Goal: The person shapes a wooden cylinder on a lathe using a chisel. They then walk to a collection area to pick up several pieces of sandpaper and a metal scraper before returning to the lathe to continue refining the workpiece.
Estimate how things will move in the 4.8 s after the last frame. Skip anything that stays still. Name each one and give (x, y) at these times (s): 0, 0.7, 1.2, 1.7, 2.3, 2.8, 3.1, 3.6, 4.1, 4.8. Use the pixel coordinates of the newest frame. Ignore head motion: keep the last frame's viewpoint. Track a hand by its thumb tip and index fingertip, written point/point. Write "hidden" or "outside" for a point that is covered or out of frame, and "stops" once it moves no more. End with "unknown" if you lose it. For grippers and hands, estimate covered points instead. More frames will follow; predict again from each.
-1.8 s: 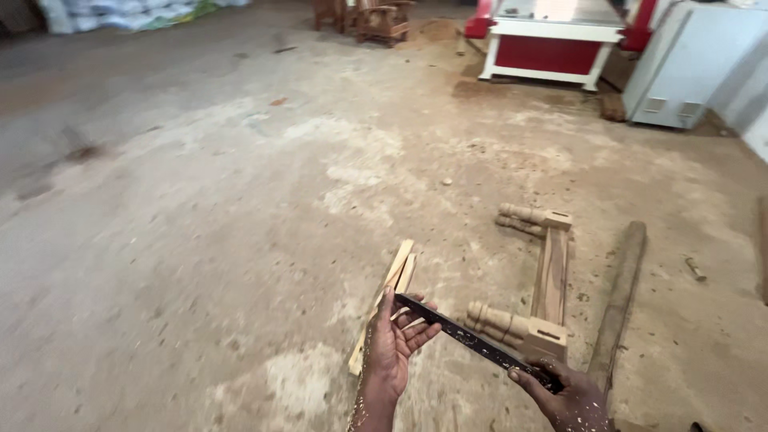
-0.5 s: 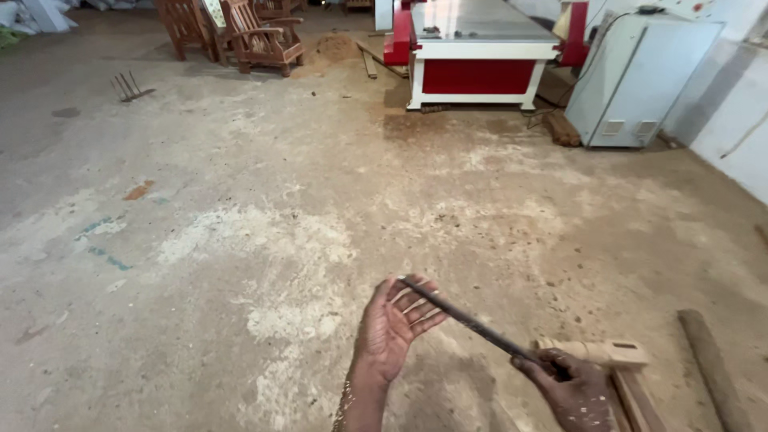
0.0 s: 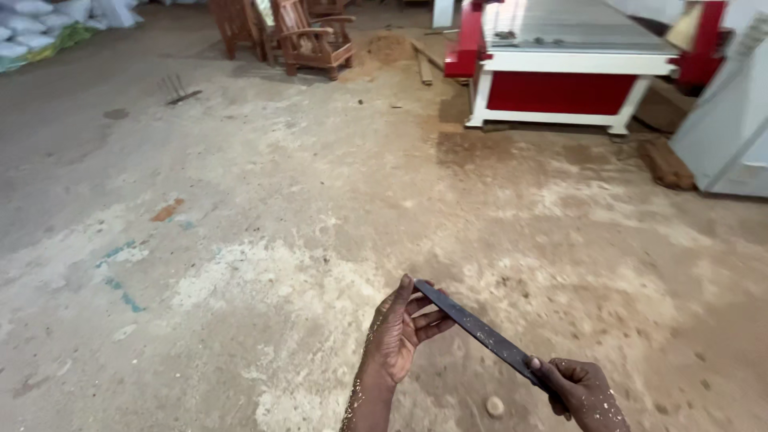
long dark metal file-like turning tool: (484, 334) (377, 124) (355, 74) (339, 37) (321, 22) (298, 8) (290, 2) outside outside outside
left hand: (405, 278)/(429, 288) (330, 86)/(344, 96) (328, 49)/(333, 57) (317, 24)/(321, 30) (301, 12)/(307, 17) outside/(285, 1) outside outside outside outside
right hand: (534, 360)/(546, 393) (411, 146)/(416, 160) (376, 87)/(381, 96) (354, 43)/(359, 49) (334, 28)/(337, 33) (310, 13)/(314, 18) (300, 8)/(302, 13) (288, 1)/(290, 6) outside outside

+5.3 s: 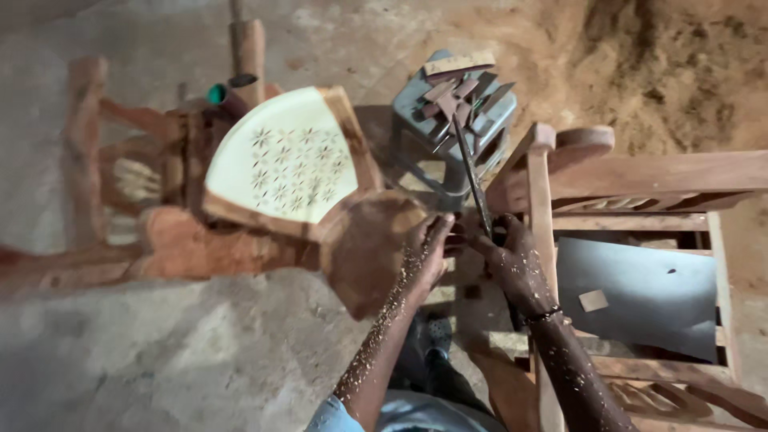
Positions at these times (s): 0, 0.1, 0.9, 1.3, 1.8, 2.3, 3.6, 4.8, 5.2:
long dark metal file-like turning tool: (476, 192) (475, 167) (472, 153) (468, 135) (468, 123) (470, 118) (431, 131) (408, 123) (411, 145)
wide flat chisel with dark handle: (480, 88) (480, 88) (480, 88) (480, 88) (475, 93) (453, 139) (411, 117) (427, 138) (409, 147)
left hand: (450, 216)/(455, 217) (440, 190)/(444, 190) (449, 140)/(442, 122) (448, 145)/(440, 129) (445, 139)/(438, 123) (435, 161)/(423, 156) (422, 149)/(417, 143) (419, 146)/(418, 155) (423, 151)/(428, 160)
right hand: (473, 239)/(478, 229) (466, 212)/(470, 207) (450, 159)/(458, 173) (447, 143)/(461, 140) (444, 142)/(457, 133) (446, 132)/(451, 133) (419, 163)/(427, 151) (413, 173)/(423, 159) (423, 177)/(424, 163)

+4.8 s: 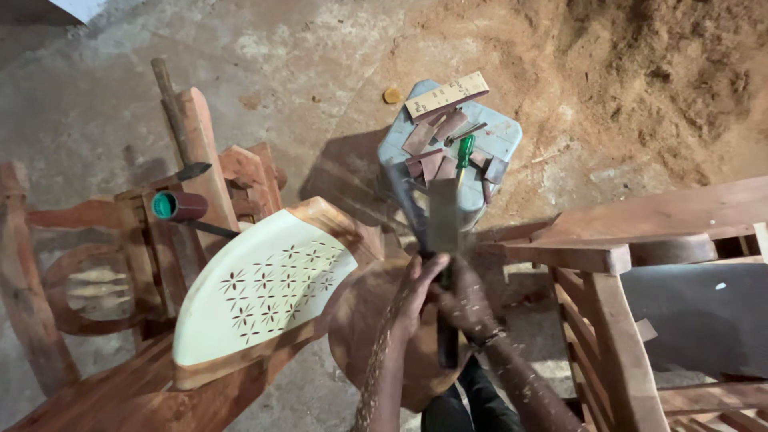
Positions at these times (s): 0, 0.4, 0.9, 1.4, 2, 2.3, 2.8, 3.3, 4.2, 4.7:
long dark metal file-like turning tool: (414, 220) (420, 242) (406, 259) (407, 262) (401, 246) (403, 265) (402, 265) (403, 262) (392, 247) (392, 253)
wide flat chisel with dark handle: (443, 240) (419, 246) (410, 275) (407, 284) (406, 276) (408, 291) (406, 285) (406, 286) (401, 276) (400, 279)
creased reddish sandpaper sheet: (445, 170) (445, 170) (445, 170) (445, 170) (445, 170) (445, 170) (438, 161) (463, 140) (428, 260) (428, 265)
small gray sandpaper piece: (496, 170) (496, 170) (496, 170) (490, 168) (462, 219) (478, 148) (484, 144) stops
left hand: (437, 258)/(433, 254) (439, 252)/(445, 256) (435, 287)/(427, 298) (436, 292)/(431, 298) (437, 279)/(426, 284) (433, 298)/(424, 302) (431, 293)/(420, 300) (433, 292)/(425, 298) (432, 277)/(425, 287) (428, 284)/(424, 291)
right hand: (434, 288)/(441, 262) (447, 289)/(443, 264) (503, 180)/(511, 181) (493, 175)/(492, 177) (464, 232)/(466, 233) (484, 172)/(485, 173) (434, 169)/(447, 171) (481, 149)/(478, 154) (446, 256)/(442, 263) (472, 201)/(468, 207)

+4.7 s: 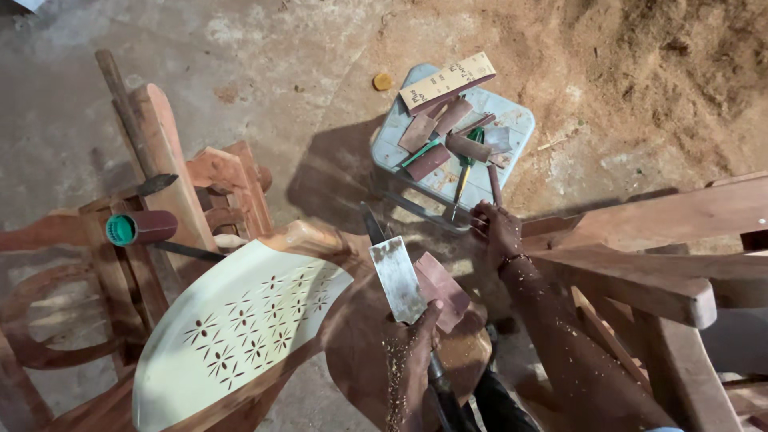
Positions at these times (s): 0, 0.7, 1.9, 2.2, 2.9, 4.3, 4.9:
long dark metal file-like turning tool: (395, 270) (402, 259) (436, 247) outside outside outside outside
wide flat chisel with dark handle: (407, 305) (415, 295) (449, 295) outside outside outside outside
creased reddish sandpaper sheet: (440, 292) (448, 280) (506, 258) outside outside outside outside
folded sandpaper strip with yellow printed back: hidden hidden (671, 337) (671, 337) (671, 337) outside outside
left hand: (438, 306)/(434, 312) (442, 297)/(436, 303) (496, 316)/(497, 317) outside outside outside outside
right hand: (484, 204)/(479, 211) (470, 237)/(465, 242) (627, 328)/(624, 279) outside (679, 367)/(686, 362) outside outside

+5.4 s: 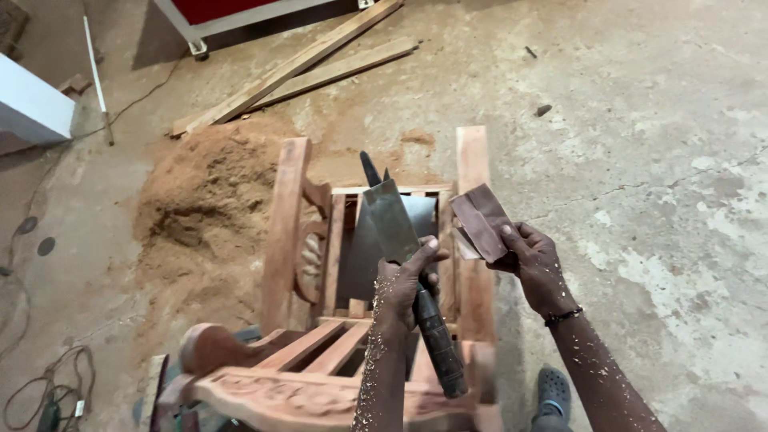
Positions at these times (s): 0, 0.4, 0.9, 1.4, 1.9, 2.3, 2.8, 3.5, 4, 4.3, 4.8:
long dark metal file-like turning tool: (390, 218) (641, 159) outside outside outside outside outside outside outside outside outside
wide flat chisel with dark handle: (401, 245) (652, 189) outside outside outside outside outside outside outside outside outside
creased reddish sandpaper sheet: (484, 222) (742, 167) outside outside outside outside outside outside outside outside outside
folded sandpaper strip with yellow printed back: (468, 244) (708, 196) outside outside outside outside outside outside outside outside outside
left hand: (434, 244)/(431, 243) (707, 199)/(683, 204) outside outside outside outside outside outside outside outside outside
right hand: (507, 228)/(492, 229) outside/(754, 181) outside outside outside outside outside outside outside outside outside

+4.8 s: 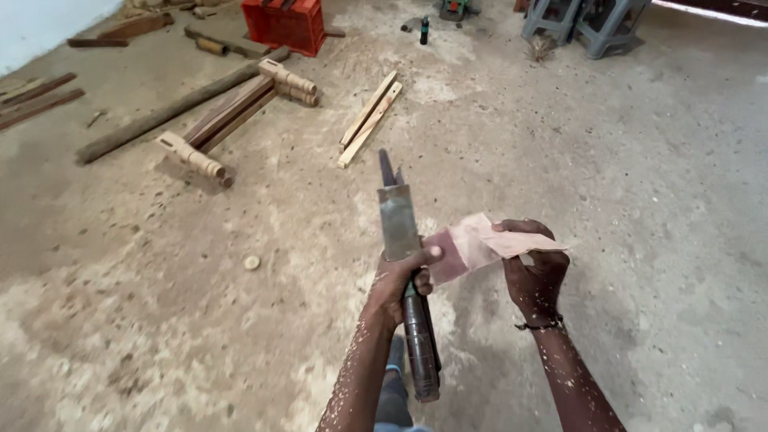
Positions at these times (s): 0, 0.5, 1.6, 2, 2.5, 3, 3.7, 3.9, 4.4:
long dark metal file-like turning tool: (396, 216) (407, 47) outside outside outside outside outside outside outside
wide flat chisel with dark handle: (402, 246) (411, 69) outside outside outside outside outside outside outside
creased reddish sandpaper sheet: (528, 242) (502, 60) outside outside outside outside outside outside outside
folded sandpaper strip with yellow printed back: (468, 247) (456, 72) outside outside outside outside outside outside outside
left hand: (432, 253)/(423, 246) (433, 71)/(424, 70) outside outside outside outside outside outside outside
right hand: (501, 240)/(500, 231) (480, 72)/(484, 69) outside outside outside outside outside outside outside

